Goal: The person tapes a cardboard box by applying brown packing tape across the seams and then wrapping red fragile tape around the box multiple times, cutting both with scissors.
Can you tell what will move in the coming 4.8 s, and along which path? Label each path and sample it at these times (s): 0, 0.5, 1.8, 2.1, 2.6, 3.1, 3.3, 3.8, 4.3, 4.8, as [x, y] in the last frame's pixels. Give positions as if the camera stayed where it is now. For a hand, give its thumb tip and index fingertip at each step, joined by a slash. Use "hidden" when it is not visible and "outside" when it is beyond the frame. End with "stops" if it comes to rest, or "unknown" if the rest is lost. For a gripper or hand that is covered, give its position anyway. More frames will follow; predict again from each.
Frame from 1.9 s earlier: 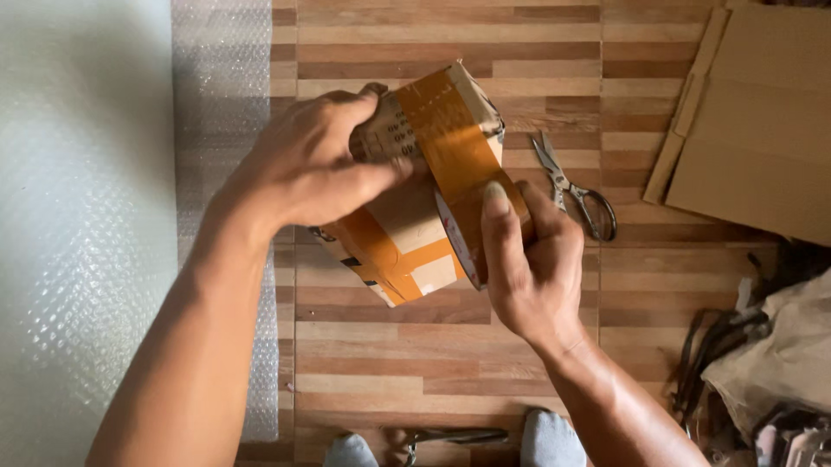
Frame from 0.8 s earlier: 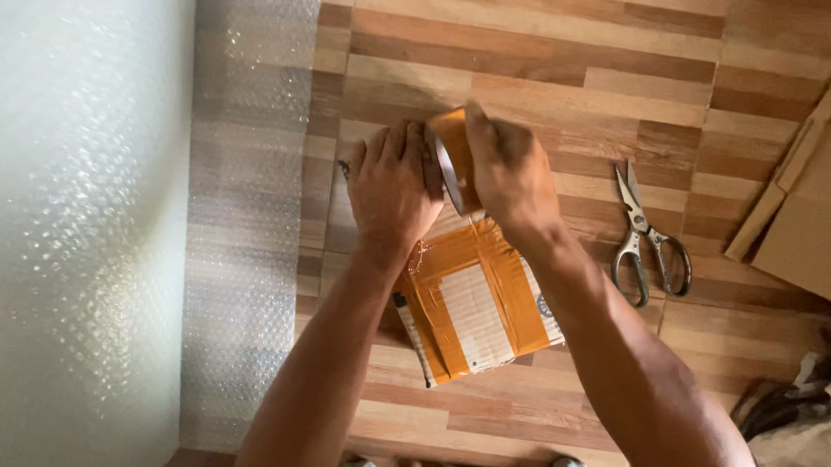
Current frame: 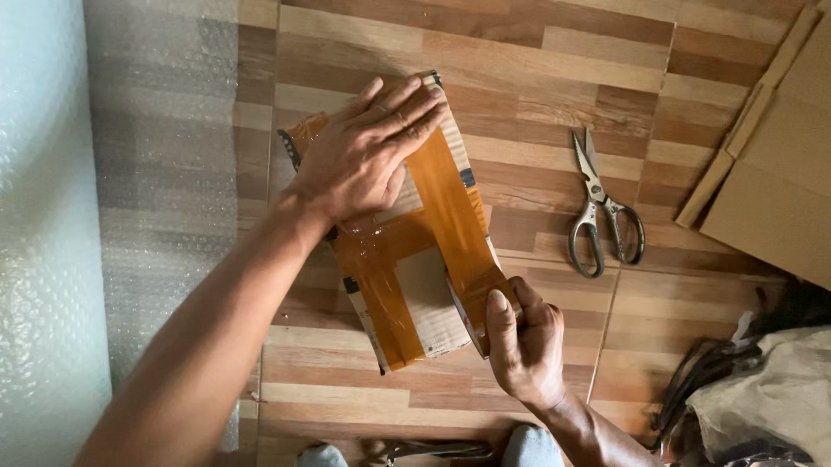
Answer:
cardboard box: [396, 223] [381, 236] [386, 258] [386, 258] [386, 258] [386, 258] [386, 258] [386, 258] [397, 220] [375, 254]
brown packing tape roll: [483, 311] [474, 318] [462, 333] [465, 329] [474, 358] [462, 387] [327, 404] outside outside outside
metal scissors: [599, 201] [599, 201] [586, 207] [589, 263] [534, 259] [539, 263] [575, 259] [563, 253] stops
left hand: [401, 144]/[442, 109] [422, 263]/[453, 216] [454, 326]/[444, 299] [449, 330]/[430, 287] [444, 344]/[442, 301] [432, 373]/[446, 338] [401, 383]/[404, 340] [286, 453]/[258, 420] outside outside
right hand: [496, 292]/[494, 318] [472, 294]/[464, 318] [591, 255]/[609, 227] [587, 261]/[574, 267] [551, 294]/[536, 278] [562, 304]/[562, 280] [578, 295]/[565, 266] [467, 350]/[456, 224] [454, 352]/[425, 253] [439, 375]/[418, 255]

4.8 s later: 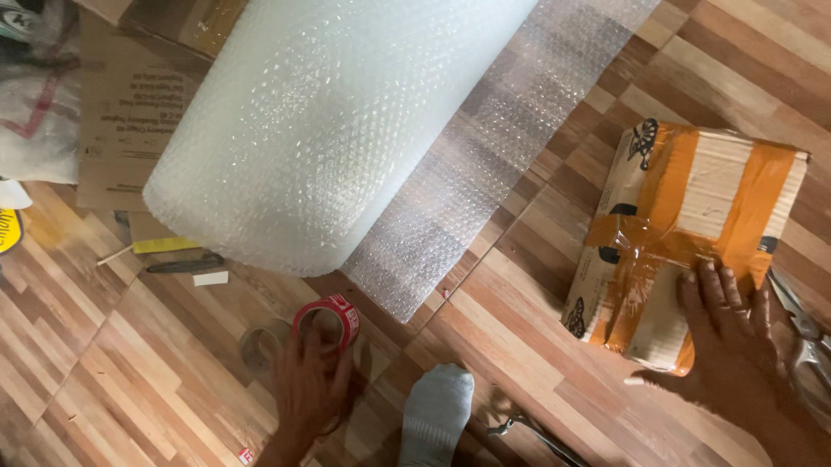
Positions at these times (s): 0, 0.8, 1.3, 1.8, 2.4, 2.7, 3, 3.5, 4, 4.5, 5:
cardboard box: [686, 246] [712, 261] [712, 261] [674, 276] [696, 262] outside outside [702, 301] [695, 317] stops
red fragile tape roll: [325, 327] [381, 339] [521, 366] [485, 339] [573, 264] [595, 280] [598, 271] [536, 376] [550, 384] [682, 355] [690, 345]
left hand: [348, 352]/[320, 321] [387, 305]/[386, 295] [522, 351]/[524, 347] [505, 328]/[509, 321] [617, 217]/[617, 230] [639, 237]/[625, 243] [637, 248]/[633, 240] [551, 369]/[525, 362] [581, 377]/[568, 378] [765, 245]/[739, 235] [763, 227]/[738, 215]
right hand: [637, 375]/[695, 273] [598, 420]/[650, 378] [673, 376]/[729, 351] [754, 203]/[730, 215] [761, 198]/[730, 206] outside outside [654, 414]/[663, 410] [621, 454]/[620, 428] [674, 366]/[685, 363] [730, 333]/[718, 334]

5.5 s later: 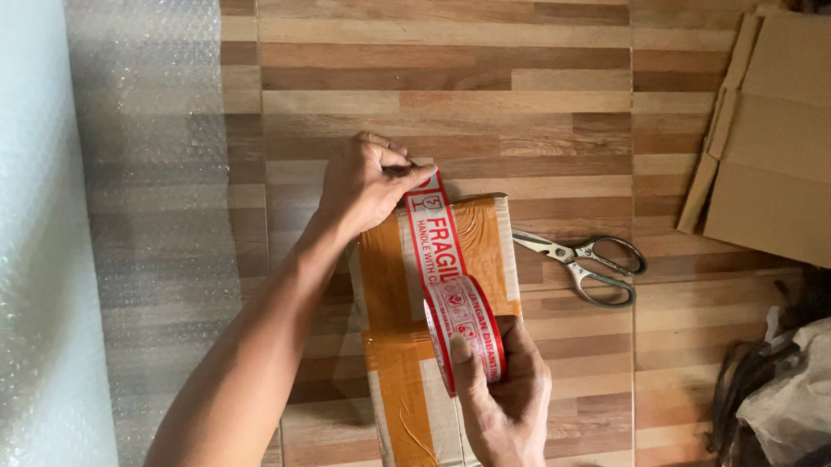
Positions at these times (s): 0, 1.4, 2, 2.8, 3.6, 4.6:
cardboard box: [439, 331] [450, 338] [449, 335] [446, 340] [442, 328] [382, 454]
red fragile tape roll: [464, 333] [499, 466] outside outside outside outside
left hand: [432, 175]/[409, 171] [411, 303]/[440, 222] [415, 306]/[437, 228] [444, 386]/[468, 310] [436, 448]/[411, 406] outside/[258, 437]
right hand: [457, 339]/[461, 336] outside/[508, 465] outside outside outside unknown

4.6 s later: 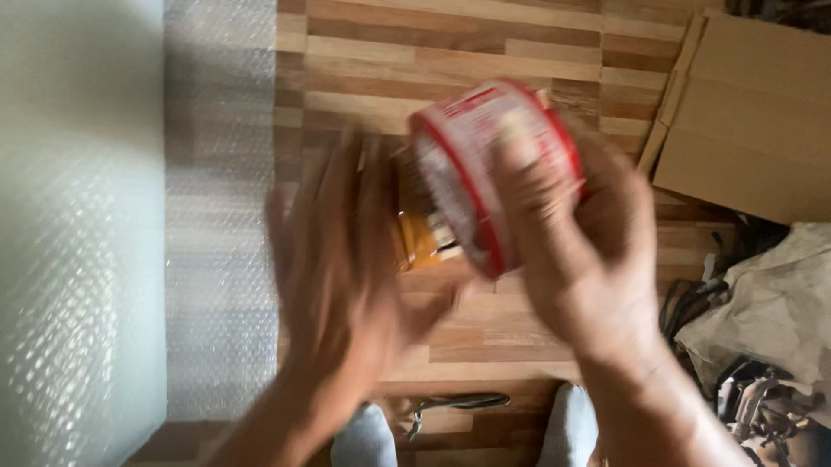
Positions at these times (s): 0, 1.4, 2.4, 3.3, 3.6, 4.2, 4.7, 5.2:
cardboard box: [428, 208] [411, 107] [393, 199] [391, 189] [389, 182] [392, 173] [392, 173] [399, 192]
red fragile tape roll: [493, 175] [469, 220] [373, 112] [478, 343] [472, 340] [460, 317] [461, 316] [471, 327]
left hand: [469, 283]/[358, 177] [385, 114]/[322, 42] [334, 109]/[310, 118] [333, 96]/[313, 117] [332, 96]/[313, 115] [380, 123]/[345, 78] [432, 323]/[415, 266] [411, 280]/[404, 277]
right hand: [520, 150]/[478, 160] [500, 199]/[480, 212] [357, 58]/[376, 111] [486, 327]/[478, 334] [473, 318]/[471, 331] [459, 297]/[462, 316] [460, 293]/[460, 306] [481, 304]/[469, 311]

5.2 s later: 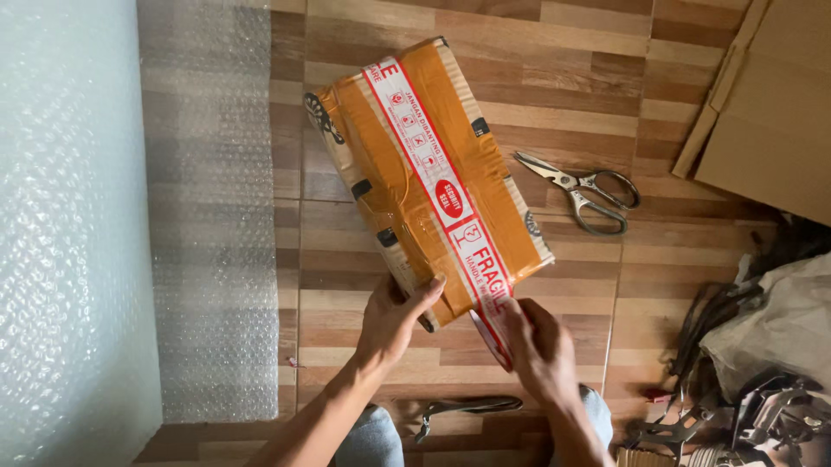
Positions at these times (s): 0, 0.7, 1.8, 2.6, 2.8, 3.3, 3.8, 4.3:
cardboard box: [428, 184] [411, 182] [475, 150] [478, 183] stops
red fragile tape roll: [497, 331] [541, 145] [510, 310] [488, 312] [475, 300] [463, 347] [443, 359] [445, 336]
metal scissors: [575, 187] [575, 187] [575, 187] [575, 187] [575, 187] [575, 187] [608, 212] [632, 271]
left hand: [437, 281]/[425, 271] [456, 269]/[318, 124] [368, 186]/[504, 118] [516, 341]/[440, 253] [475, 300]/[426, 243] [480, 308]/[438, 251] [464, 313]/[415, 256] [462, 311]/[414, 251]
right hand: [511, 308]/[495, 312] [630, 44]/[563, 167] [542, 296]/[517, 309] [505, 319]/[479, 293] [503, 348]/[487, 300] [589, 192]/[607, 157] [604, 221]/[597, 204] [640, 310]/[593, 257]

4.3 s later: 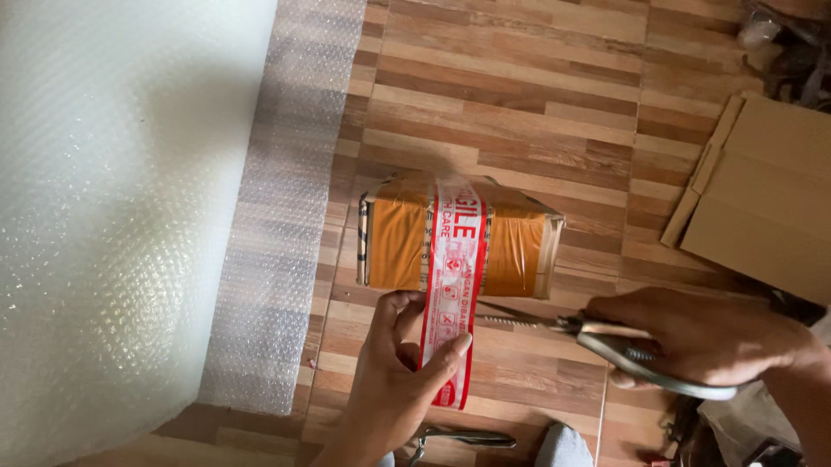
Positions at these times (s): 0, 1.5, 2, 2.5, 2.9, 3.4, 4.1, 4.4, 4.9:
cardboard box: [460, 236] [460, 236] [450, 237] [452, 234] [469, 271] [491, 229] [508, 250] stops
red fragile tape roll: [445, 363] [423, 350] [429, 339] [418, 322] [407, 337] [392, 384] [451, 410] [497, 390] [504, 346]
metal scissors: [591, 331] [556, 340] [574, 342] stops
left hand: [458, 341]/[429, 299] [446, 338]/[423, 302] [448, 332]/[428, 304] [444, 353]/[451, 333] [423, 372]/[436, 354] [422, 420]/[428, 396] [442, 391]/[433, 369] [472, 352]/[472, 350] [477, 283]/[474, 284]
right hand: [616, 379]/[580, 336] [589, 368]/[587, 329] [436, 289]/[470, 172] [453, 299]/[462, 190] [504, 357]/[498, 327] [579, 275]/[549, 250] [518, 367]/[506, 289] [503, 432]/[497, 403] [504, 400]/[511, 355]

